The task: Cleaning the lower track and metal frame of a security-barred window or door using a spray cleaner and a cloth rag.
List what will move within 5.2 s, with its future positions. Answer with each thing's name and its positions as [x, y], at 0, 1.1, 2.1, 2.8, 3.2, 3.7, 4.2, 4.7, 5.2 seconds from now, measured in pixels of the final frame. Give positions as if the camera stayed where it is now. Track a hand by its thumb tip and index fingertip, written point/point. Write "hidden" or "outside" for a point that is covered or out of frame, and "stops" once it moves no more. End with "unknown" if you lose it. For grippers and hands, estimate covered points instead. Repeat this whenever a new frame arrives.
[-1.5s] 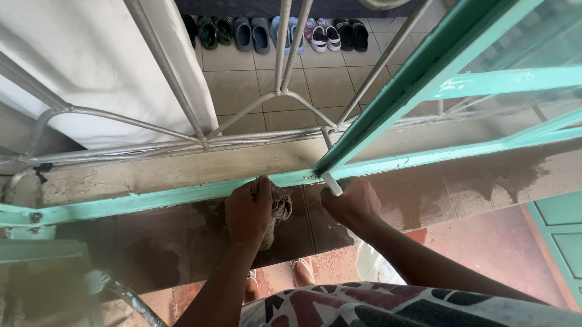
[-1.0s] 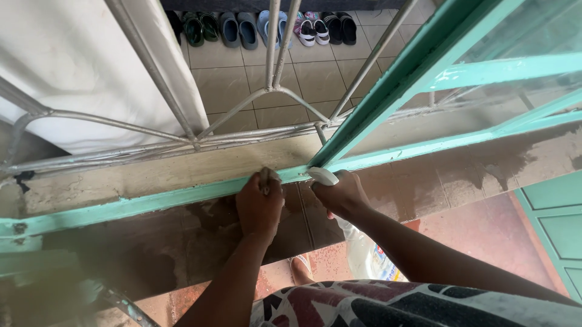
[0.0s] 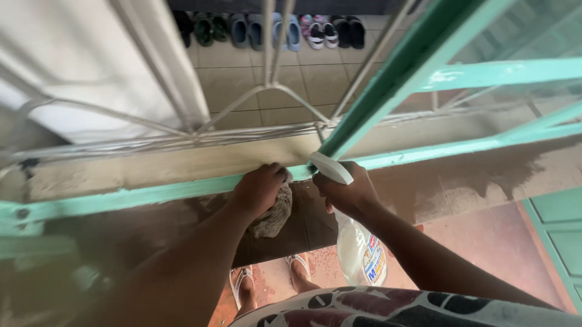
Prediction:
gray-brown cloth rag: [276, 211] [156, 209] [242, 162] [180, 186] [208, 162] [153, 190] [92, 190] [133, 179] [176, 175]
clear spray bottle with white trigger: [355, 233] [295, 238] [312, 222] [297, 219] [290, 218] [281, 216] [258, 217] [261, 215] [281, 210]
left hand: [270, 195]/[280, 182] [123, 179]/[128, 186] [258, 188]/[267, 166] [168, 173]/[144, 148] [232, 182]/[227, 153] [151, 178]/[147, 155] [91, 180]/[47, 171] [130, 180]/[84, 185] [182, 180]/[164, 178]
right hand: [317, 179]/[320, 186] [234, 207]/[243, 186] [261, 179]/[263, 180] [244, 174]/[251, 171] [238, 172]/[247, 169] [223, 169]/[237, 166] [206, 169]/[213, 170] [213, 165]/[221, 160] [237, 165]/[242, 158]

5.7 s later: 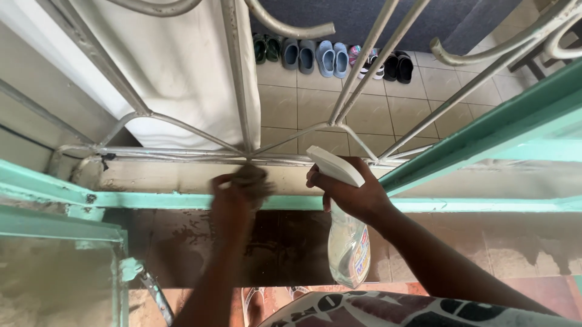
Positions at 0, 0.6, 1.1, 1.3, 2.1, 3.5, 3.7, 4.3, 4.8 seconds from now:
gray-brown cloth rag: [252, 182] [279, 187] [149, 178] [132, 178] [131, 182] [284, 169] [291, 168] [344, 172] [265, 192]
clear spray bottle with white trigger: [347, 227] [348, 238] [336, 234] [320, 238] [308, 239] [411, 236] [418, 238] [418, 243] [399, 246]
left hand: [241, 180]/[235, 177] [281, 194]/[278, 190] [154, 172]/[135, 181] [124, 196]/[119, 192] [133, 196]/[123, 196] [282, 166]/[272, 162] [291, 172]/[276, 170] [344, 185]/[347, 173] [274, 184]/[264, 198]
right hand: [311, 177]/[315, 172] [306, 194]/[309, 190] [300, 188]/[300, 181] [283, 187]/[287, 178] [271, 191]/[272, 187] [387, 185]/[382, 185] [393, 186]/[386, 180] [386, 202]/[377, 197] [349, 209]/[349, 213]

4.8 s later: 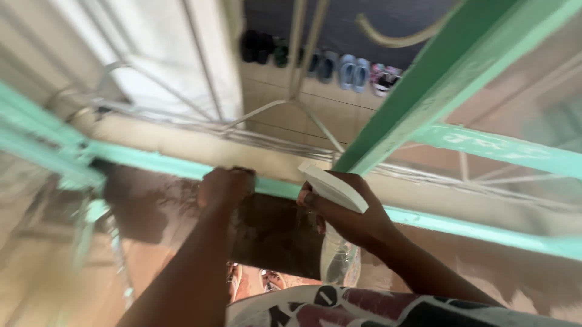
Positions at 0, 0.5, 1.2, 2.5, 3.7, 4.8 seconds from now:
gray-brown cloth rag: [241, 176] outside outside outside [147, 283] [297, 214]
clear spray bottle with white trigger: [340, 242] [287, 283] outside outside outside outside
left hand: [251, 170]/[239, 183] outside outside outside [110, 294]/[130, 284] [328, 205]/[321, 206]
right hand: [303, 196]/[303, 203] [221, 254]/[226, 253] outside outside [220, 325]/[224, 311] [393, 267]/[386, 263]

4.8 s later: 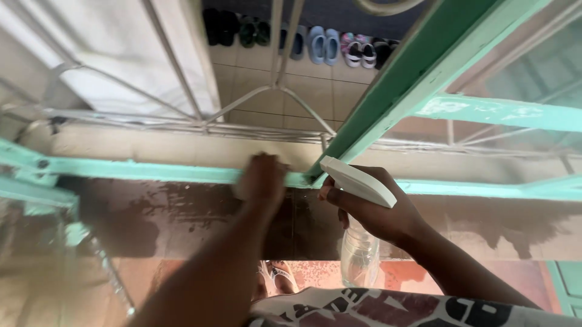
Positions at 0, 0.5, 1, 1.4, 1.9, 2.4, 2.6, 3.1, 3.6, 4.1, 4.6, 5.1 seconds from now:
gray-brown cloth rag: [255, 177] [227, 163] [305, 166] [257, 155] [242, 152] [233, 146] [178, 141] [57, 139] [30, 152] [101, 152] [43, 121] [56, 136]
clear spray bottle with white trigger: [359, 240] [361, 227] [365, 228] [359, 225] [338, 222] [323, 222] [309, 220] [237, 209] [231, 211] [242, 212] [260, 218] [261, 224]
left hand: [283, 164]/[277, 167] [235, 148]/[218, 158] [297, 176]/[313, 152] [271, 169]/[262, 134] [252, 174]/[257, 160] [227, 168]/[233, 144] [185, 160]/[183, 142] [76, 151]/[54, 137] [76, 166]/[43, 146] [127, 170]/[106, 157] [38, 129]/[26, 133] [81, 150]/[55, 143]
right hand: [326, 194]/[323, 194] [335, 184]/[329, 181] [336, 187]/[331, 185] [331, 183]/[327, 183] [301, 183]/[300, 190] [285, 182]/[284, 189] [276, 179]/[272, 183] [194, 164]/[199, 171] [187, 168]/[190, 173] [202, 165]/[202, 171] [223, 170]/[224, 176] [219, 177]/[223, 186]

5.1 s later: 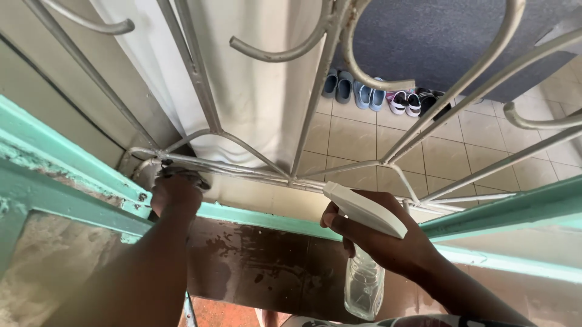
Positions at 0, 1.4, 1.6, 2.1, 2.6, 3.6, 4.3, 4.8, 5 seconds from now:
gray-brown cloth rag: [184, 176] [139, 189] [130, 188] [174, 210] outside outside outside outside outside
clear spray bottle with white trigger: [364, 265] [358, 259] [356, 258] [358, 258] [316, 266] [232, 263] [226, 266] [224, 274] [229, 263]
left hand: [199, 187]/[181, 181] [157, 179]/[145, 178] [162, 179]/[153, 182] [214, 206]/[206, 205] outside outside outside outside outside
right hand: [328, 220]/[327, 227] [323, 214]/[323, 220] [324, 218]/[320, 221] [323, 218]/[322, 221] [278, 222]/[277, 225] [172, 217]/[178, 221] [162, 216]/[171, 218] [160, 222]/[169, 225] [169, 215]/[177, 216]

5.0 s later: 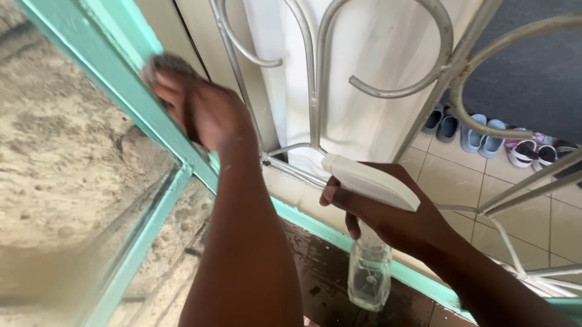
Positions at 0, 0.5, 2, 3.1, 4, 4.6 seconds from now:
gray-brown cloth rag: [168, 74] [229, 173] [238, 191] [247, 202] [276, 252] [275, 246]
clear spray bottle with white trigger: [370, 249] [369, 241] [317, 208] [319, 210] [310, 241] [317, 238]
left hand: [197, 80]/[151, 73] [239, 169]/[222, 172] [253, 176]/[221, 186] [275, 214]/[262, 214] [270, 234]/[268, 230] [254, 227]/[257, 226]
right hand: [329, 196]/[328, 199] [332, 192]/[331, 195] [267, 173]/[268, 174] [267, 178]/[262, 171] [240, 185]/[242, 186] [244, 182]/[248, 186]

